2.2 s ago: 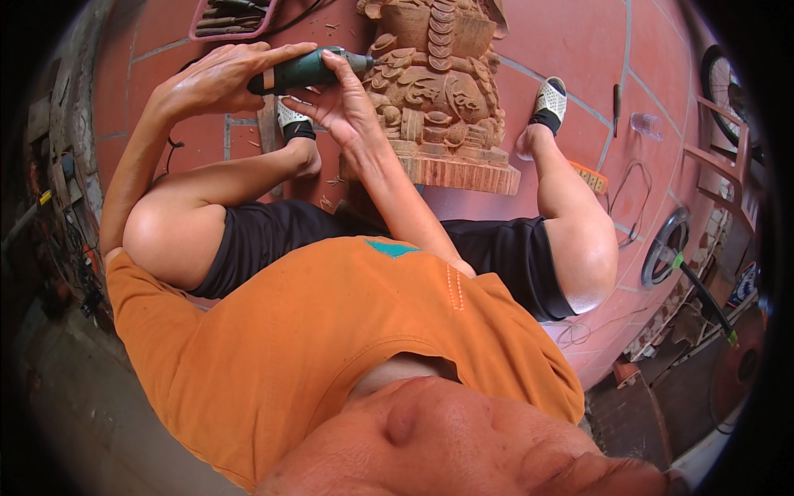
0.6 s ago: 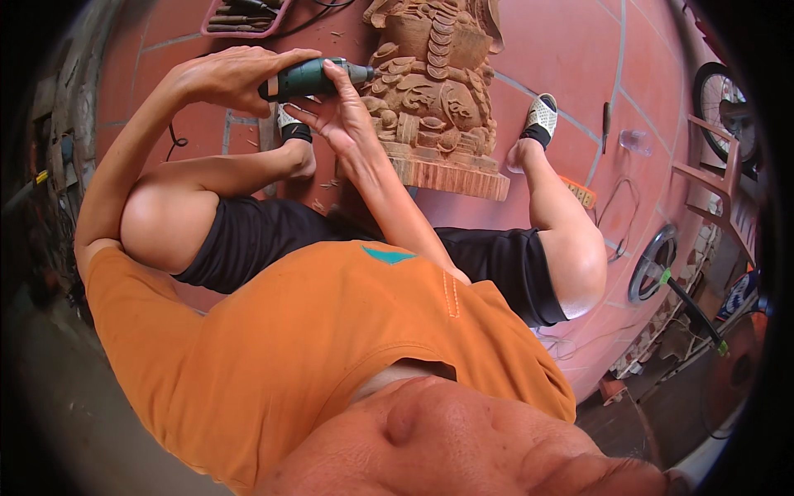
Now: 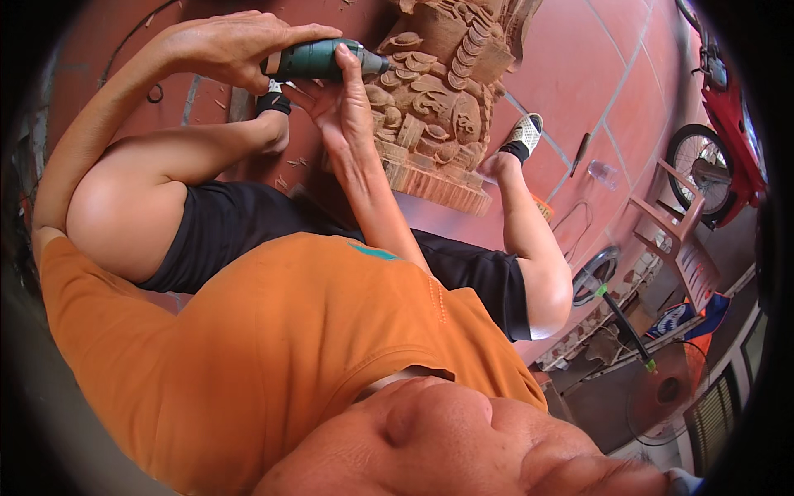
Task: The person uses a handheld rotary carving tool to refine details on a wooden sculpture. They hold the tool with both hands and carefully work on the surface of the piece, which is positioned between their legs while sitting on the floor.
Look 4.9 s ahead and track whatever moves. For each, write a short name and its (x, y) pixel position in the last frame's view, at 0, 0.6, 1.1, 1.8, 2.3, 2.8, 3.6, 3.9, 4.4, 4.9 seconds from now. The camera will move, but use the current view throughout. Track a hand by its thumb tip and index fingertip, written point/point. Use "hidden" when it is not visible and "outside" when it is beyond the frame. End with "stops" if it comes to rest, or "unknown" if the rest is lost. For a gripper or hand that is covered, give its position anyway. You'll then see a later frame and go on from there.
left hand: (260, 85)/(342, 32) (259, 83)/(341, 30) (267, 78)/(348, 27) (272, 82)/(350, 27) (274, 84)/(349, 29) (269, 84)/(346, 28) (272, 72)/(345, 16) stops
right hand: (344, 48)/(322, 44) (356, 48)/(325, 43) (366, 48)/(333, 45) stops

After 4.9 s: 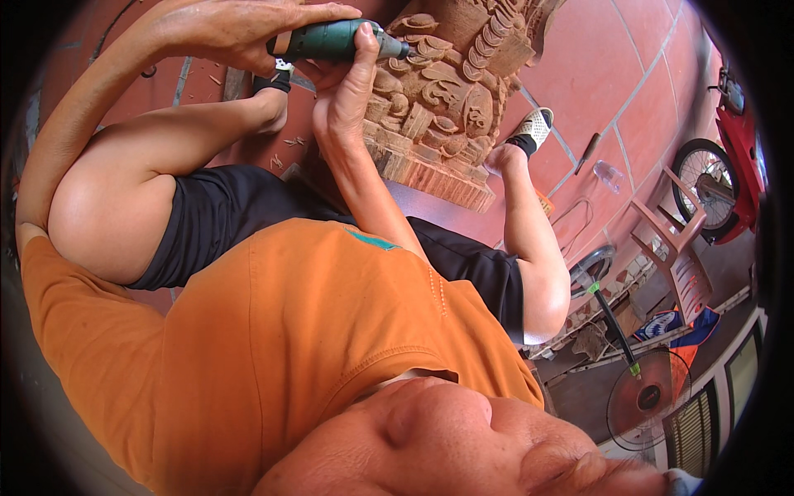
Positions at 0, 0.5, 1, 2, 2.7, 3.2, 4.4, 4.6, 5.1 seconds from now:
green rotary carving tool: (335, 40) (336, 42) (331, 43) (321, 45) (315, 44) (314, 41) (316, 39) (316, 36) (329, 40)
left hand: (269, 53)/outside (268, 55)/outside (269, 64)/(356, 5) (263, 71)/(345, 9) (260, 56)/outside (258, 52)/outside (258, 65)/(341, 8) (260, 61)/(341, 5) (245, 63)/(338, 1)
right hand: (374, 31)/(337, 24) (374, 31)/(339, 25) (368, 33)/(332, 28) (357, 34)/(323, 30) (352, 33)/(316, 27) (350, 31)/(314, 28) (346, 28)/(315, 20) stops

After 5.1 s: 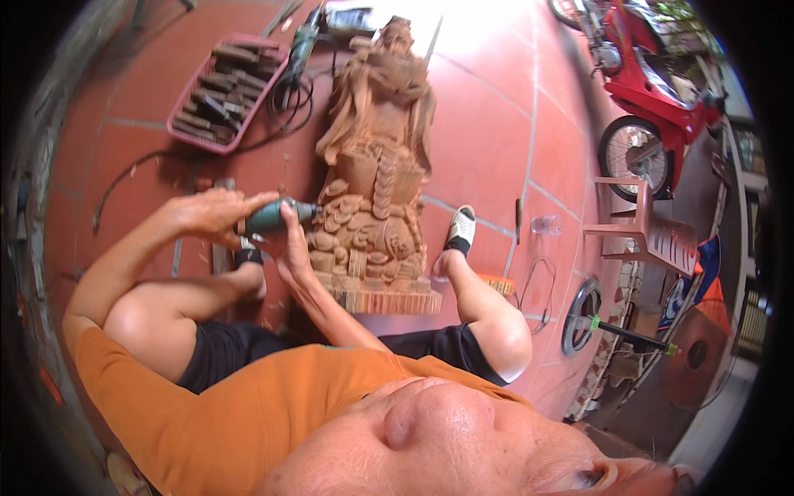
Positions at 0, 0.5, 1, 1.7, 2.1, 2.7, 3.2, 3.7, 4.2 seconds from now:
green rotary carving tool: (275, 217) (274, 205) (303, 200) (319, 206) (313, 207) (307, 207) stops
left hand: (224, 242)/(273, 187) (232, 242)/(277, 181) (254, 240)/(303, 180) (272, 243)/(325, 185) (269, 247)/(320, 188) (266, 248)/(322, 192) (264, 245)/(320, 189) (266, 255)/(316, 192) (263, 248)/(312, 190)
right hand: (285, 204)/(266, 205) (284, 193)/(269, 192) (311, 189)/(297, 185) (337, 189)/(319, 180) (326, 188)/(309, 179) (319, 186)/(305, 177) (319, 189)/(305, 181) stops

